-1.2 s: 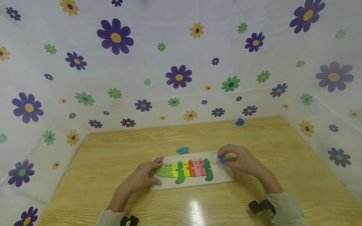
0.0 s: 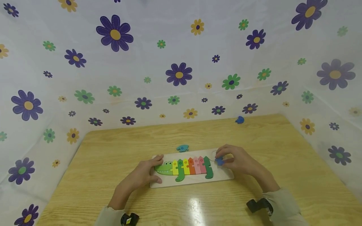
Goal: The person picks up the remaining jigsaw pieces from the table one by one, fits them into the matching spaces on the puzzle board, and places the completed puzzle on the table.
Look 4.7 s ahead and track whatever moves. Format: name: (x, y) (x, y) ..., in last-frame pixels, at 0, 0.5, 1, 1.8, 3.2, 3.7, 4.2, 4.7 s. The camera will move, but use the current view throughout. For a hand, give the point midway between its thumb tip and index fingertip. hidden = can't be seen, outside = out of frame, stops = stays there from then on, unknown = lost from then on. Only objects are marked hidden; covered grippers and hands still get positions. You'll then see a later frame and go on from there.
blue jigsaw piece: (219, 161) (218, 162) (216, 165) (215, 167) stops
right hand: (219, 160) (218, 162) (216, 163) (215, 165) (214, 166) (214, 165) (213, 163) (212, 159)

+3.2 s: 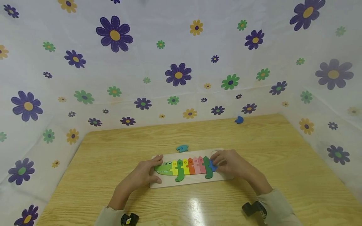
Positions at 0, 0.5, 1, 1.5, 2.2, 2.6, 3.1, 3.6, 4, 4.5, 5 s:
right hand: (214, 166) (214, 165) (213, 163) (211, 159) (207, 156) (203, 153) (198, 148) (194, 145) (189, 146) (185, 147) (183, 150)

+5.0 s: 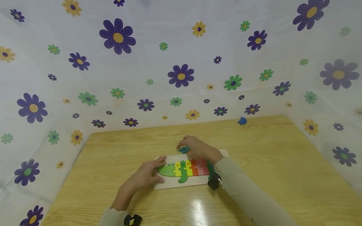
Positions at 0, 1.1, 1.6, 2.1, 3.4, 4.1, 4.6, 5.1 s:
teal jigsaw piece: (184, 149) (183, 148) (186, 145) (190, 143) (205, 138) (210, 139) (215, 140) (220, 141)
right hand: (186, 151) (182, 150) (185, 148) (186, 145) (200, 140) (207, 140) (212, 140) (218, 141)

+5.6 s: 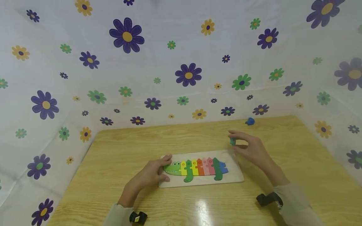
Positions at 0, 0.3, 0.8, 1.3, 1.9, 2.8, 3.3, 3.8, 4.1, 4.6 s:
teal jigsaw piece: (232, 141) (234, 142) (240, 140) (245, 138) (250, 138) (249, 143) (249, 145) (247, 148) (248, 148) (246, 150)
right hand: (230, 141) (232, 142) (237, 140) (243, 139) (248, 139) (247, 144) (246, 146) (245, 148) (245, 148) (243, 150)

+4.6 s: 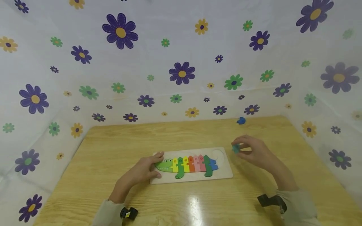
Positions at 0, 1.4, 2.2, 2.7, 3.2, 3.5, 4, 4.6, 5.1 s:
teal jigsaw piece: (236, 148) (233, 150) (232, 152) (232, 153) (230, 154) (229, 155) (227, 156) (225, 157) (222, 159)
right hand: (234, 148) (232, 152) (230, 152) (230, 153) (228, 155) (227, 155) (225, 156) (223, 158) (220, 160)

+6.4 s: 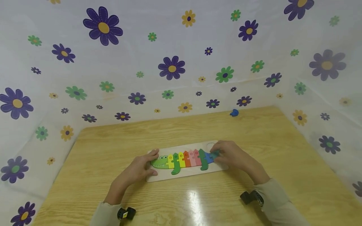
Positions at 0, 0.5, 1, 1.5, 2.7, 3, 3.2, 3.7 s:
right hand: (213, 155) (214, 155) (213, 155) (212, 150) (225, 135) (229, 131) (230, 129) (231, 127)

